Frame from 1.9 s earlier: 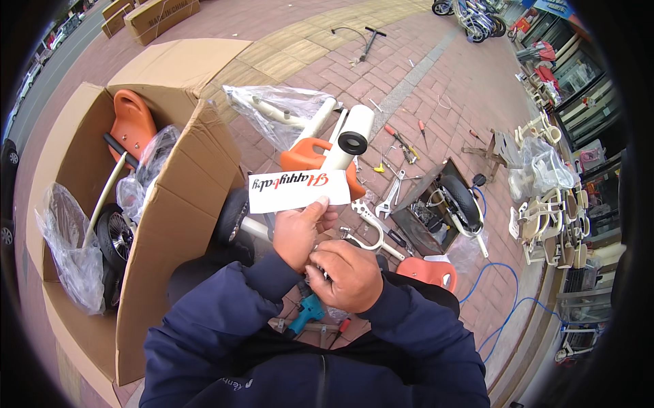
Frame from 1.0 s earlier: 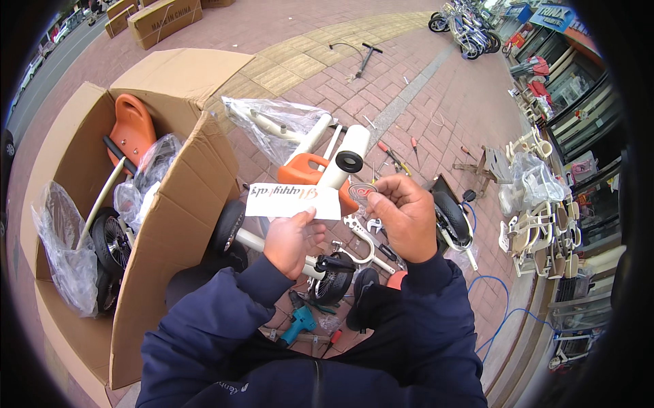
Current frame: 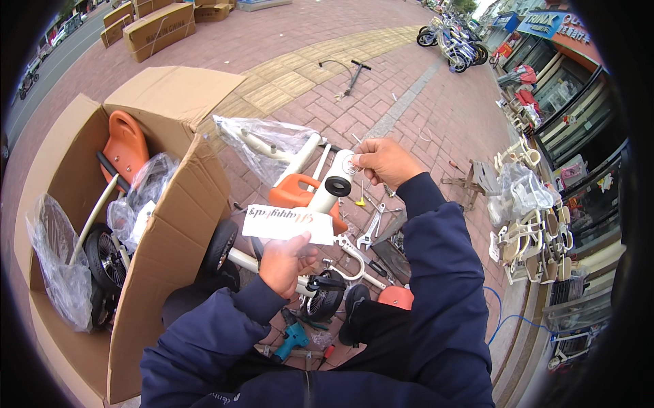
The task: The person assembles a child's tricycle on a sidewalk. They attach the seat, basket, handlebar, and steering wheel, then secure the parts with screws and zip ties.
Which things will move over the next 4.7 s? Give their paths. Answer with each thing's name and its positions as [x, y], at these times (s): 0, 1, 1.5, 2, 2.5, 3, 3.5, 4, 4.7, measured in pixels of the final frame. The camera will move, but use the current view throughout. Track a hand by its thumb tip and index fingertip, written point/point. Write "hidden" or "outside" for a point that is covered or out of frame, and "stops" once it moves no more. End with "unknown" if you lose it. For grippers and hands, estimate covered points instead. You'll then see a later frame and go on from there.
Happybaby lettering sticker: [280, 214] [282, 215] [280, 212] [310, 228] [312, 228] [323, 224] [328, 230] [323, 242] [323, 243]
white sticker backing sheet: [288, 224] [290, 226] [288, 223] [312, 240] [307, 236] [311, 229] [319, 234] [322, 251] [324, 257]
left hand: [305, 233]/[308, 230] [306, 235]/[309, 233] [305, 231]/[307, 229] [325, 256]/[328, 245] [326, 263]/[330, 248] [324, 260]/[326, 241] [325, 264]/[318, 228] [323, 269]/[314, 225] [324, 272]/[315, 231]
right hand: [353, 159]/[354, 162] [370, 168]/[362, 143] [351, 186]/[327, 167] [345, 253]/[342, 235] [347, 261]/[352, 244] [338, 267]/[343, 251] [336, 265]/[338, 253] [336, 269]/[338, 262] [339, 271]/[340, 265]

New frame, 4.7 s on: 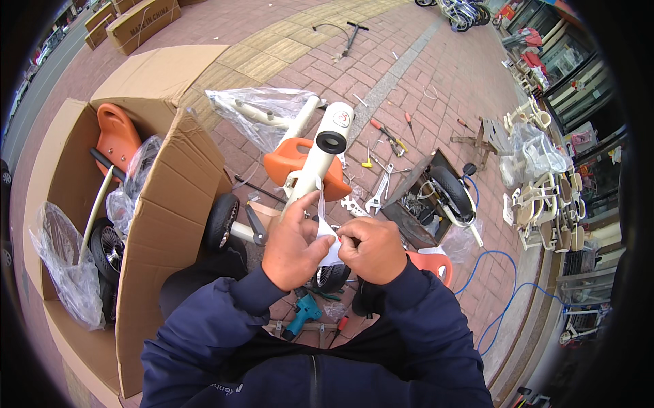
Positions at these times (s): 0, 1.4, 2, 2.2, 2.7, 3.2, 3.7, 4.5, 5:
Happybaby lettering sticker: [323, 209] [348, 200] [346, 200] [327, 209] [312, 209] [312, 202] [304, 194] hidden hidden
left hand: [326, 241]/[313, 196] [322, 234]/[310, 198] [148, 181]/[125, 167] [308, 212]/[304, 205] [314, 215]/[317, 210] [313, 208]/[315, 205] [281, 178]/[282, 175] [305, 195]/[308, 200] [313, 201]/[310, 208]
right hand: [343, 238]/[343, 232] [367, 221]/[368, 219] [376, 210]/[374, 213] [360, 219]/[360, 220] [334, 245]/[337, 231] [333, 224]/[331, 227] [329, 208]/[328, 210] [313, 174]/[319, 168] [309, 179]/[321, 167]

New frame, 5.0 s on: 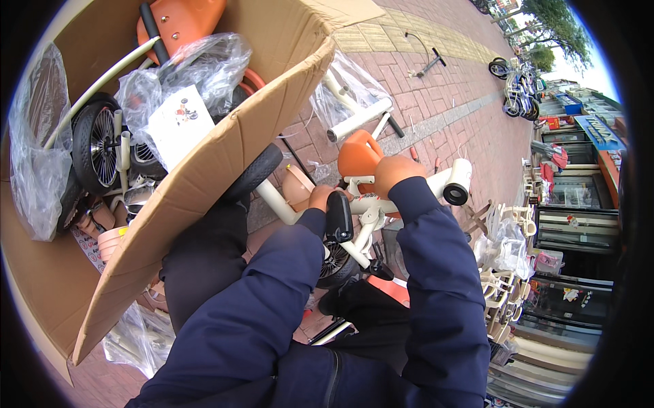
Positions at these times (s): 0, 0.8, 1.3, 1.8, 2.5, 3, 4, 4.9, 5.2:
round logo sticker: [467, 177] [467, 177] [467, 177] [467, 177] [499, 170] [453, 248] hidden hidden hidden
white tricycle frame with orange seat: [372, 200] [373, 198] [368, 186] [362, 183] [395, 184] [386, 182] [366, 219] [351, 213] [351, 213]
left hand: [347, 196]/[338, 200] [363, 192]/[373, 190] [382, 197]/[378, 193] [379, 192]/[377, 186] [443, 189]/[440, 178] [411, 236]/[426, 216] [367, 249]/[376, 218] [101, 154]/[82, 147] [89, 123]/[75, 115]
right hand: [375, 185]/[388, 179] [386, 260]/[389, 262] [379, 266]/[384, 266] [392, 268]/[396, 266] [423, 234]/[422, 233] [449, 258]/[443, 221] [314, 265]/[328, 250] [360, 281]/[372, 270] [405, 283]/[413, 274]

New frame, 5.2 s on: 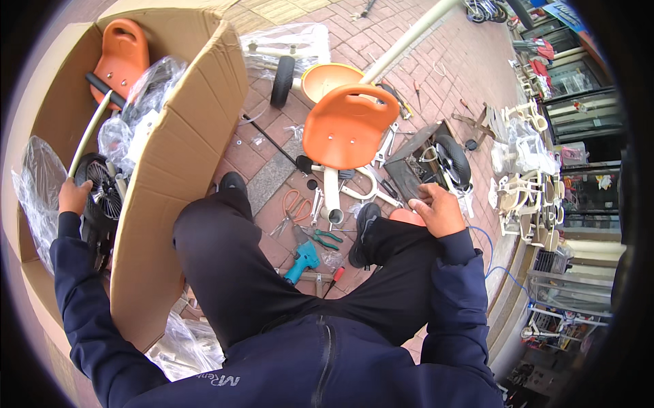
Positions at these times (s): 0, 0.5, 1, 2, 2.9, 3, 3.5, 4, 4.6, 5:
white tricycle frame with orange seat: [335, 158] [335, 158] [335, 158] [335, 158] [335, 158] [335, 158] [335, 158] [335, 158] [348, 143] [366, 115]
front wheel with white fork and pedals: [454, 163] [454, 163] [454, 163] [449, 157] [489, 180] [464, 177] [329, 231] [304, 201] [297, 184] [303, 195]
left hand: [86, 180]/[74, 181] [272, 150]/[272, 122] [257, 159]/[254, 139] [362, 209]/[366, 190] [393, 179]/[407, 202] [363, 160]/[390, 173] [324, 160]/[327, 135] [328, 174]/[311, 185] [320, 148]/[315, 154] [352, 180]/[339, 181]
right hand: [413, 204]/[420, 193] [388, 297]/[392, 302] [367, 305]/[368, 308] [447, 178]/[461, 168] [530, 209]/[533, 188] [510, 210]/[515, 182] [359, 220]/[349, 191] [330, 198]/[333, 189] [341, 199]/[359, 193] [379, 138]/[390, 127]

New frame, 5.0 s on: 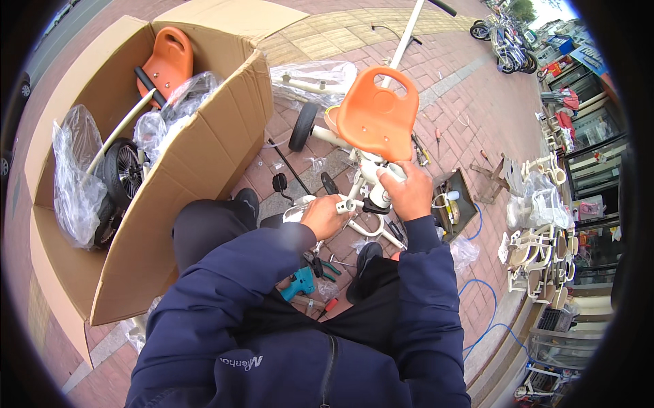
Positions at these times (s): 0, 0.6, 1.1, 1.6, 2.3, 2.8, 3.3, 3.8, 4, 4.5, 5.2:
round logo sticker: hidden hidden hidden hidden [350, 190] [349, 193] [352, 190] [338, 213] hidden hidden hidden
white tricycle frame with orange seat: [371, 151] [368, 153] [365, 151] [367, 147] [365, 149] [364, 149] [361, 149] [357, 159] [355, 162] [351, 167] [347, 168]
front wheel with white fork and pedals: [305, 217] [305, 224] [309, 229] [310, 228] [309, 228] [312, 233] [314, 233] [315, 238] [313, 237] [307, 240] [304, 236]
left hand: [353, 212]/[341, 211] [350, 214]/[342, 205] [332, 220]/[322, 200] [346, 210]/[343, 195] [343, 207]/[342, 196] [344, 211]/[341, 198] [341, 211]/[339, 204] [336, 224]/[335, 210] [332, 225]/[327, 201] [321, 233]/[310, 211] [309, 225]/[301, 204]
right hand: [379, 172]/[393, 165] [349, 182]/[369, 170] [345, 180]/[366, 166] [348, 177]/[370, 163] [355, 171]/[362, 168] [331, 167]/[343, 155] [332, 152]/[343, 147] [336, 171]/[342, 161] [338, 215]/[343, 188] [335, 223]/[338, 198] [361, 216]/[365, 192]

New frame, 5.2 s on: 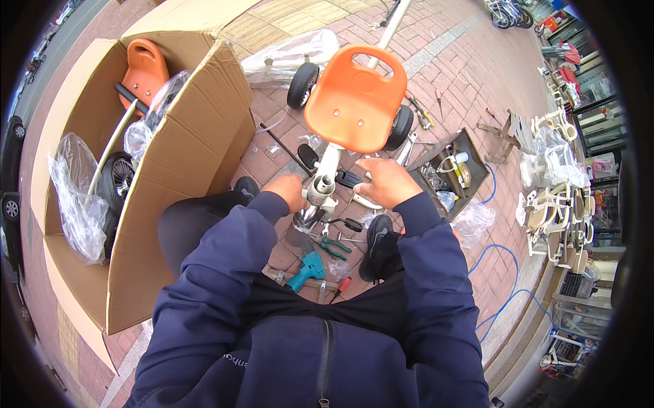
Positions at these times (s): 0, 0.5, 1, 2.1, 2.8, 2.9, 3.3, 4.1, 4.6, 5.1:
small peach plastic basket: hidden hidden hidden [227, 275] [205, 234] [210, 201] [323, 199] [319, 209] stops
left hand: [308, 206]/[298, 186] [317, 189]/[318, 179] [325, 182]/[321, 173] [218, 270]/[210, 265] [177, 224]/[176, 199] [193, 207]/[182, 164] [314, 214]/[310, 164] [317, 190]/[319, 168] [313, 184]/[321, 159] [314, 188]/[319, 165]
right hand: [358, 190]/[359, 165] [413, 183]/[419, 160] [424, 187]/[429, 168] [383, 207]/[382, 179] [340, 215]/[343, 197] [337, 221]/[349, 190] [310, 237]/[338, 181] [341, 194]/[330, 192] [334, 188]/[338, 189] [327, 190]/[337, 172]

